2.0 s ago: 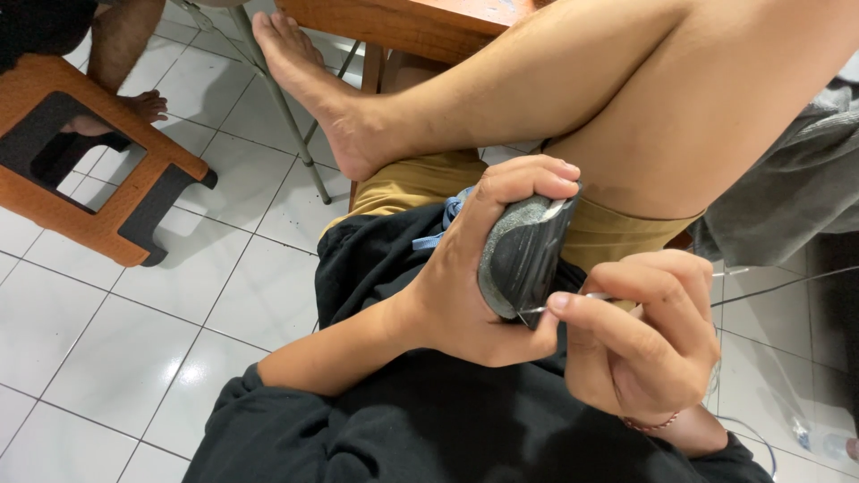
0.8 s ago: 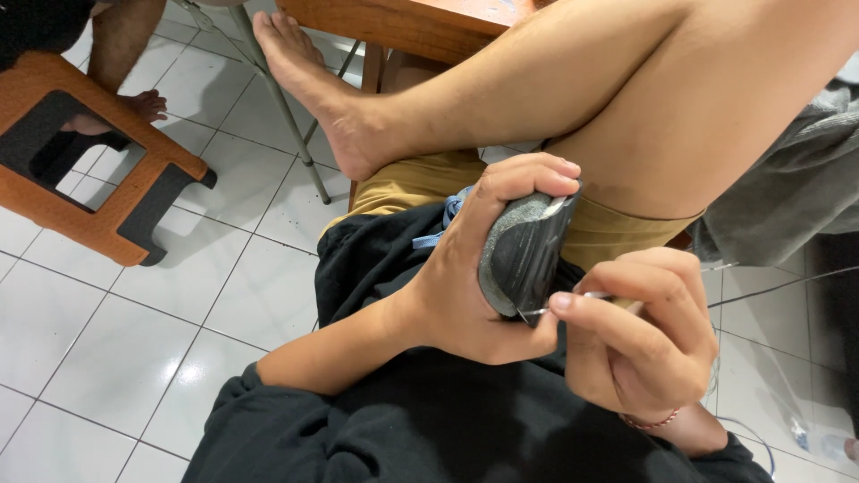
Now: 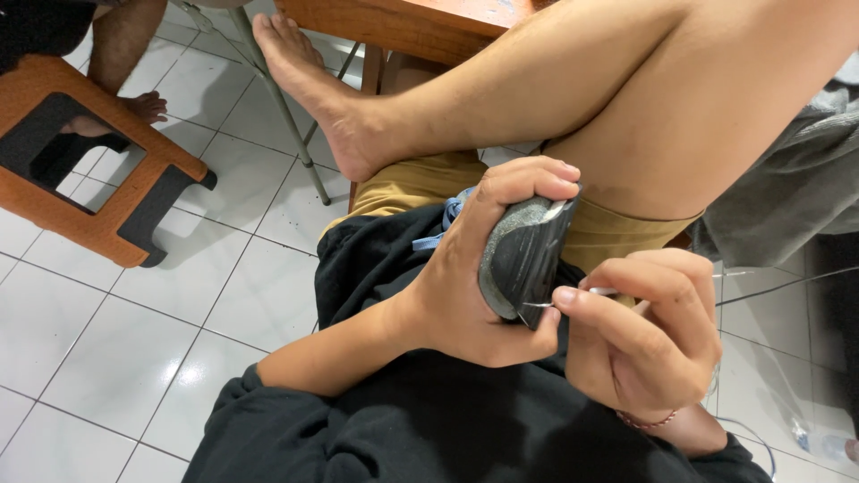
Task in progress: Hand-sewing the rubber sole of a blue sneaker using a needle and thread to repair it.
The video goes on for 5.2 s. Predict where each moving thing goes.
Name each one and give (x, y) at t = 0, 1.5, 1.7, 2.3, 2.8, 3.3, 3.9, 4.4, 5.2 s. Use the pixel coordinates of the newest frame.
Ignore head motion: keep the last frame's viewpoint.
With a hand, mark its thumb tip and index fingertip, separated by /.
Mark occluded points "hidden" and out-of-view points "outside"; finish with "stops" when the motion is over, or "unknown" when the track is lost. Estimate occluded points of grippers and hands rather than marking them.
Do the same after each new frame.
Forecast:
blue sneaker with black sole: (513, 252) (475, 225) stops
double-ended metal hook needle: (624, 288) (629, 267) (626, 269) (636, 281) (656, 293) (659, 290) (646, 276) (644, 274) (637, 276)
left hand: (553, 298)/(559, 192) (533, 281)/(548, 206) (532, 278)/(547, 206) (525, 278)/(547, 203) (527, 277)/(546, 200) (532, 275)/(548, 201) (533, 278)/(549, 203) (523, 275)/(549, 197) (535, 269)/(546, 196)
right hand: (591, 271)/(565, 296) (576, 260)/(549, 274) (569, 263)/(540, 279) (579, 269)/(528, 286) (591, 276)/(533, 288) (592, 275)/(535, 287) (579, 266)/(542, 275) (576, 263)/(546, 272) (559, 269)/(535, 276)

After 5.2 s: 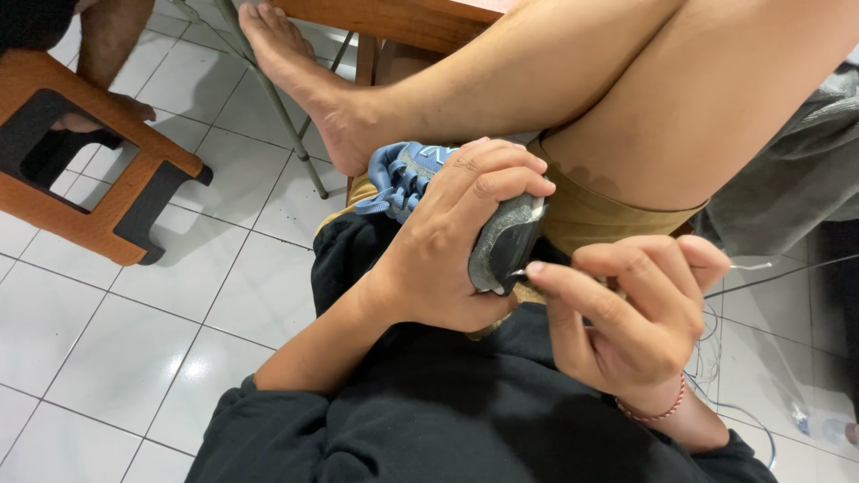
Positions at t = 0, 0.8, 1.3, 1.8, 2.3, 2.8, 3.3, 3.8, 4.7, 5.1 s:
blue sneaker with black sole: (466, 217) (467, 219) (467, 220) (469, 220) (469, 222) (470, 223) (470, 227) (478, 239) (485, 232) (486, 233)
double-ended metal hook needle: (639, 271) (638, 271) (657, 255) (665, 259) (667, 256) (623, 275) (613, 270) (677, 282) (661, 276) (662, 276)
left hand: (534, 265)/(544, 189) (528, 270)/(544, 192) (525, 277)/(544, 195) (513, 277)/(547, 198) (511, 284)/(548, 205) (552, 298)/(548, 206) (530, 284)/(555, 213) (521, 334)/(575, 247) (528, 327)/(573, 222) (528, 328)/(575, 234)
right hand: (558, 265)/(534, 272) (560, 268)/(533, 276) (596, 228)/(555, 241) (600, 235)/(557, 249) (599, 225)/(569, 234) (530, 292)/(544, 253) (535, 280)/(546, 240) (665, 296)/(658, 287) (614, 273)/(597, 279) (621, 270)/(603, 286)

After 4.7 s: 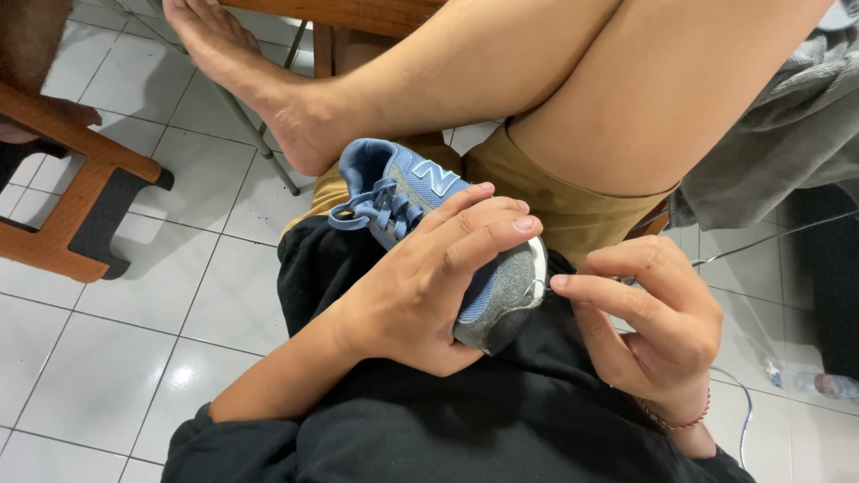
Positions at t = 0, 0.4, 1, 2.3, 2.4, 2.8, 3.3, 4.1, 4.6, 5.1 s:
left hand: (497, 336)/(531, 230) (497, 337)/(536, 242) (494, 340)/(532, 245) (490, 333)/(523, 240) (493, 330)/(524, 241) (494, 330)/(526, 240) (497, 333)/(528, 244) (501, 321)/(520, 238) (494, 326)/(522, 242) (492, 328)/(519, 250)
right hand: (581, 275)/(563, 285) (587, 272)/(569, 292) (579, 271)/(561, 287) (574, 272)/(561, 282) (570, 272)/(561, 280) (580, 268)/(565, 283) (577, 269)/(563, 279) (583, 266)/(567, 274) (591, 268)/(576, 278) (598, 266)/(573, 278)

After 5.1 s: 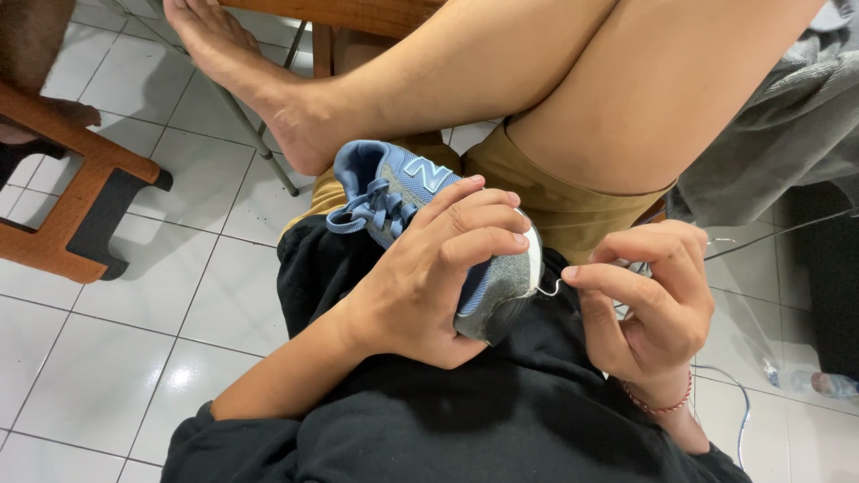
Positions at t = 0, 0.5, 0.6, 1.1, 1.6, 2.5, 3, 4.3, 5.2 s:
blue sneaker with black sole: (438, 236) (439, 236) (439, 236) (438, 237) (437, 239) (362, 265) (415, 247) (294, 230) (347, 255)
double-ended metal hook needle: (635, 266) (629, 273) (636, 262) (634, 266) (628, 275) (562, 253) (578, 228) (480, 220) (491, 212)
left hand: (490, 325)/(517, 247) (494, 323)/(515, 250) (493, 324)/(516, 251) (486, 329)/(517, 253) (502, 325)/(529, 259) (426, 318)/(354, 280) (432, 363)/(494, 264) (149, 175)/(239, 163) (246, 170)/(354, 187)
right hand: (596, 263)/(571, 275) (591, 276)/(572, 291) (597, 262)/(578, 275) (597, 265)/(568, 283) (602, 301)/(574, 301) (543, 260)/(540, 251) (514, 238)/(505, 262) (442, 219)/(426, 216) (446, 227)/(442, 229)

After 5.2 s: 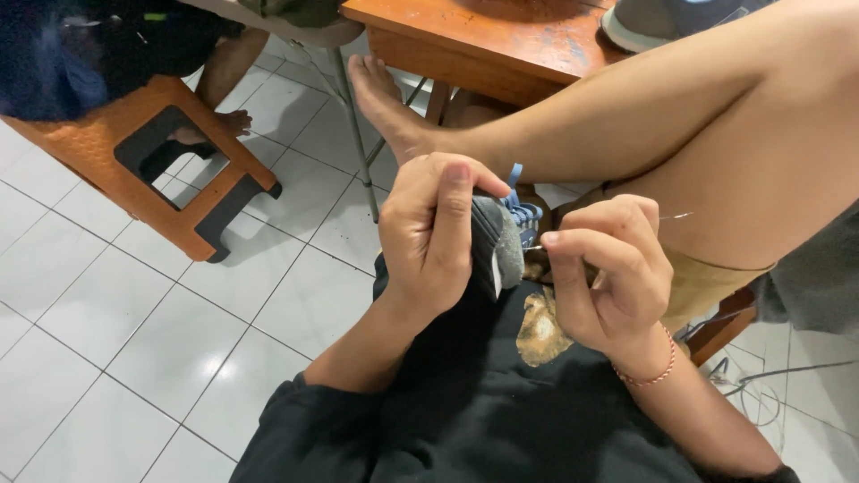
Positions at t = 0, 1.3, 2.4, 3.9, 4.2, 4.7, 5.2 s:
double-ended metal hook needle: (601, 233) (584, 245) (596, 249) stops
left hand: (455, 166)/(503, 195) (468, 196)/(493, 225) (467, 198)/(496, 226) (467, 202)/(496, 228) stops
right hand: (561, 240)/(558, 240) (544, 254)/(530, 265) (552, 264)/(535, 270) (555, 265)/(540, 277) (539, 270)/(532, 277) (546, 263)/(533, 271) (545, 264)/(533, 269)

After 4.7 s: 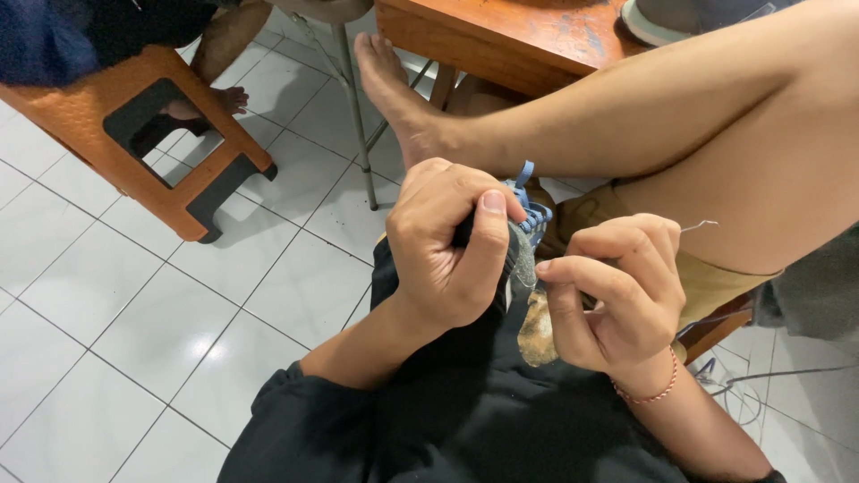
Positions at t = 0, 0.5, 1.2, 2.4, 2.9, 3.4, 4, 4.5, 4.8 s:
left hand: (488, 195)/(516, 223) (489, 196)/(517, 223) (486, 195)/(514, 225) (489, 186)/(517, 212) (484, 186)/(512, 215) (512, 200)/(535, 224) (509, 210)/(527, 235) (498, 203)/(521, 228) (496, 204)/(519, 229)
right hand: (564, 260)/(550, 268) (563, 260)/(550, 266) (559, 260)/(547, 268) (566, 255)/(541, 263) (572, 254)/(560, 259) (572, 263)/(554, 271) (558, 284)/(570, 264) (540, 284)/(556, 268) (536, 284)/(554, 270)

